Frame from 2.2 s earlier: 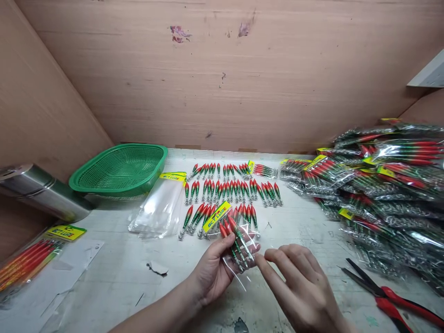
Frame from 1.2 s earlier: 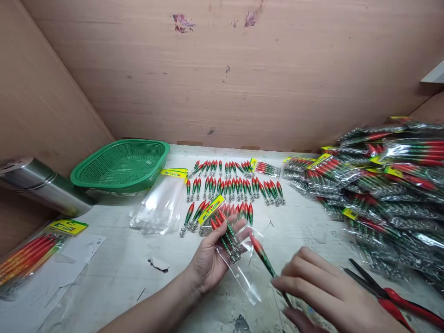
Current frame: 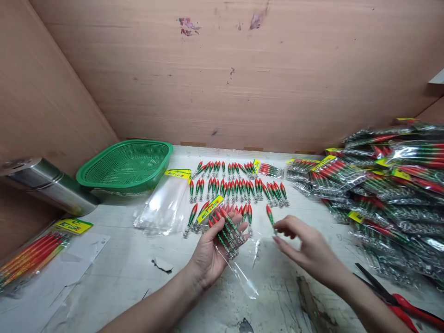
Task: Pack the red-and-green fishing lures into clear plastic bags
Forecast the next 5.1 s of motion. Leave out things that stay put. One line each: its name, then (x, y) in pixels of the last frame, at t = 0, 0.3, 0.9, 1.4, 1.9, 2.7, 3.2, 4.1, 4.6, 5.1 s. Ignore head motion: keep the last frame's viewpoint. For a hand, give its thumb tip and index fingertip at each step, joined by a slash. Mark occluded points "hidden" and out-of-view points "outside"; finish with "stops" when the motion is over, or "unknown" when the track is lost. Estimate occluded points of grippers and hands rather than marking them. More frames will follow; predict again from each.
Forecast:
clear plastic lure bag with yellow header: (227, 234) (228, 235) (232, 238) (235, 239) (236, 241) (261, 260) (291, 254) (286, 250) (285, 242) (283, 235)
red-and-green fishing lure: (228, 230) (229, 231) (233, 234) (235, 238) (236, 239) (263, 260) (293, 250) (287, 245) (286, 241) (284, 233)
red-and-green fishing lure: (233, 227) (234, 227) (238, 232) (240, 235) (241, 236) (270, 259) (300, 252) (294, 246) (293, 241) (291, 236)
red-and-green fishing lure: (271, 217) (279, 278) (251, 240) (250, 238) (251, 240) (279, 258) (308, 254) (301, 244) (300, 242) (298, 239)
left hand: (227, 218)/(233, 213) (228, 219)/(234, 214) (232, 224)/(237, 218) (233, 226)/(244, 225) (235, 227)/(244, 224) (273, 260)/(277, 252) (304, 286)/(305, 279) (305, 284)/(306, 288) (289, 280)/(289, 264) (286, 273)/(302, 256)
right hand: (280, 236)/(278, 236) (310, 322)/(311, 310) (279, 283)/(266, 258) (272, 267)/(267, 270) (271, 271)/(269, 269) (293, 297)/(289, 300) (306, 275)/(307, 286) (299, 271)/(291, 267) (301, 272)/(290, 267) (295, 268)/(289, 266)

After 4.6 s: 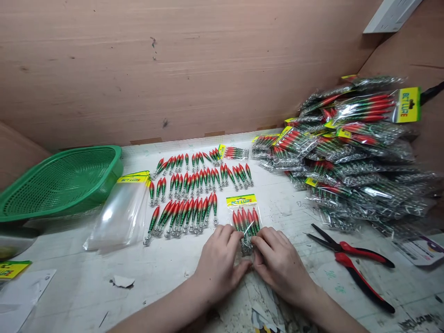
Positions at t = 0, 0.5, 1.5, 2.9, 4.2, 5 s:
clear plastic lure bag with yellow header: (245, 224) (244, 218) (243, 230) (244, 231) (237, 231) (286, 190)
red-and-green fishing lure: (246, 223) (244, 216) (244, 230) (244, 231) (239, 232) (289, 197)
red-and-green fishing lure: (251, 222) (250, 217) (250, 230) (250, 231) (246, 231) (299, 193)
red-and-green fishing lure: (256, 221) (255, 219) (255, 229) (255, 230) (252, 230) (307, 189)
left hand: (248, 260)/(249, 245) (246, 254)/(260, 234) (239, 261)/(230, 237) (231, 249)/(233, 257) (255, 251)/(238, 225) unknown
right hand: (259, 249)/(250, 247) (255, 246)/(250, 245) (251, 278)/(255, 288) (268, 248)/(268, 259) (262, 249)/(265, 260) (318, 203)/(307, 200)

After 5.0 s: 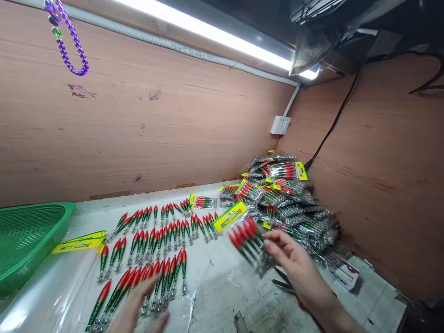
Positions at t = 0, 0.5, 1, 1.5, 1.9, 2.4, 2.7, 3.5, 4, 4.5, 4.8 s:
clear plastic lure bag with yellow header: (243, 237) (242, 182) (229, 192) stops
clear plastic bag with yellow header: (55, 291) (55, 291) (55, 291) (29, 310) outside (149, 288) (145, 279) (142, 291) (152, 290) (161, 287) (160, 284)
red-and-green fishing lure: (217, 223) (217, 223) (217, 223) (217, 223) (217, 223) (217, 223) (217, 224) (201, 248) (177, 281) stops
right hand: (264, 245)/(260, 243) (246, 177)/(248, 174) (223, 198)/(223, 191) (228, 284)/(225, 272) (215, 309)/(211, 298) (198, 271)/(199, 271) (217, 233)/(218, 229) unknown

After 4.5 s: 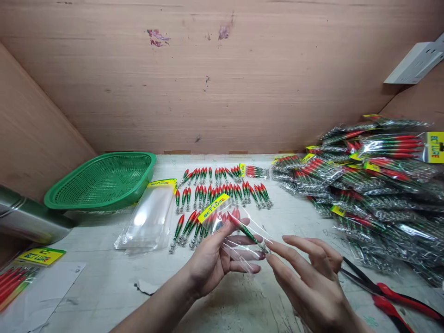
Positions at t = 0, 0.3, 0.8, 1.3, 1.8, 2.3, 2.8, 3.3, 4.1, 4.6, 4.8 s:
red-and-green fishing lure: (246, 231) (247, 232) (241, 229) (224, 238) (220, 234) (223, 237) (224, 237) stops
red-and-green fishing lure: (266, 194) (266, 194) (266, 194) (266, 194) (266, 194) (286, 201) (291, 201) (269, 271) (237, 232) (237, 228) (235, 226)
red-and-green fishing lure: (260, 195) (260, 195) (260, 195) (260, 195) (260, 195) (282, 206) (280, 212) stops
left hand: (233, 222)/(250, 225) (230, 218)/(247, 220) (238, 227)/(253, 227) (230, 223)/(239, 214) (225, 219)/(237, 214) (229, 222)/(240, 217) (229, 223)/(241, 218) (230, 223)/(242, 218) (232, 227)/(245, 223) (233, 227)/(242, 215) (232, 228)/(237, 211)
right hand: (276, 270)/(265, 261) (274, 265)/(270, 266) (277, 273)/(262, 262) (272, 270)/(257, 265) (268, 202)/(268, 200) (295, 215)/(286, 213) (299, 218)/(288, 216) (301, 292)/(288, 293) (257, 260)/(255, 256) (260, 249)/(258, 243) (261, 248)/(259, 245)

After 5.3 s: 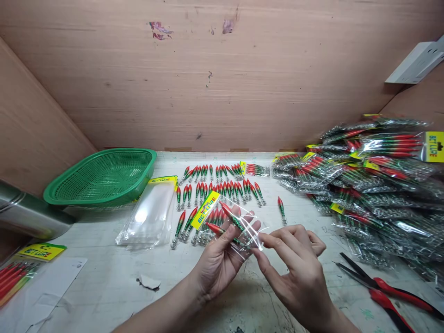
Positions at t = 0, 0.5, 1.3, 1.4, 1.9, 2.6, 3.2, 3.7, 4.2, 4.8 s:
clear plastic bag with yellow header: (229, 228) (226, 225) (229, 228) (229, 228) (228, 231) (234, 235) stops
red-and-green fishing lure: (226, 236) (228, 236) (231, 238) (228, 241) (224, 236) (230, 241) (228, 239) (228, 241) (229, 240) (231, 244)
red-and-green fishing lure: (236, 221) (234, 219) (235, 227) (232, 234) (229, 231) (234, 235) (232, 235) (232, 236) (234, 236) (235, 240)
red-and-green fishing lure: (282, 209) (282, 209) (282, 209) (282, 209) (282, 210) (252, 232) (235, 230) (236, 231) (238, 233) (238, 235)
red-and-green fishing lure: (259, 191) (259, 191) (259, 191) (259, 191) (259, 191) (259, 191) (259, 191) (274, 202) (277, 261) (242, 229)
left hand: (234, 224)/(236, 206) (230, 223)/(238, 207) (230, 223)/(239, 209) (231, 224)/(238, 209) (226, 217)/(238, 213) (233, 222)/(244, 216) (231, 222)/(241, 216) (234, 224)/(242, 216) (234, 225)/(242, 217) (237, 228)/(245, 220)
right hand: (259, 243)/(257, 240) (258, 241)/(255, 236) (260, 237)/(255, 230) (255, 242)/(252, 239) (284, 220)/(281, 217) (281, 258)/(265, 247) (268, 203)/(265, 201) (279, 212)/(275, 209) (313, 297)/(311, 288) (269, 249)/(265, 258)

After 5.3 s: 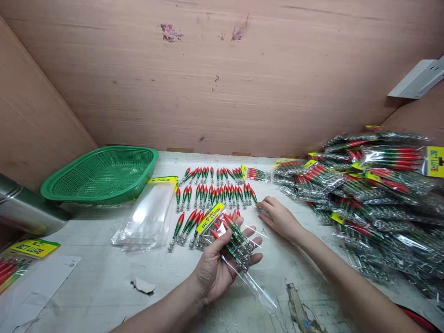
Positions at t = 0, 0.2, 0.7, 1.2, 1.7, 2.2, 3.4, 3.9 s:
clear plastic bag with yellow header: (230, 240) (230, 239) (233, 242) (234, 243) (243, 249) (270, 253) stops
red-and-green fishing lure: (228, 247) (227, 247) (230, 251) (231, 251) (236, 259) (260, 248) stops
red-and-green fishing lure: (232, 242) (232, 242) (235, 246) (235, 248) (241, 256) (265, 249) stops
red-and-green fishing lure: (237, 238) (236, 237) (239, 241) (240, 243) (246, 253) (271, 250) stops
red-and-green fishing lure: (240, 233) (239, 233) (243, 238) (244, 239) (252, 249) (278, 251) stops
red-and-green fishing lure: (254, 197) (268, 201) (265, 250) (254, 241) (259, 245) (283, 252) stops
left hand: (231, 229)/(238, 220) (231, 229)/(239, 220) (236, 233)/(242, 223) (236, 233)/(246, 225) (251, 249)/(261, 246) (284, 295)/(248, 244) (254, 281)/(253, 254) (261, 291)/(272, 301)
right hand: (260, 211)/(255, 208) (277, 217)/(275, 215) (297, 281)/(282, 268) (288, 272)/(274, 272) (280, 273)/(271, 274) (287, 276)/(289, 293) (397, 317)/(386, 303) (305, 303)/(291, 303)

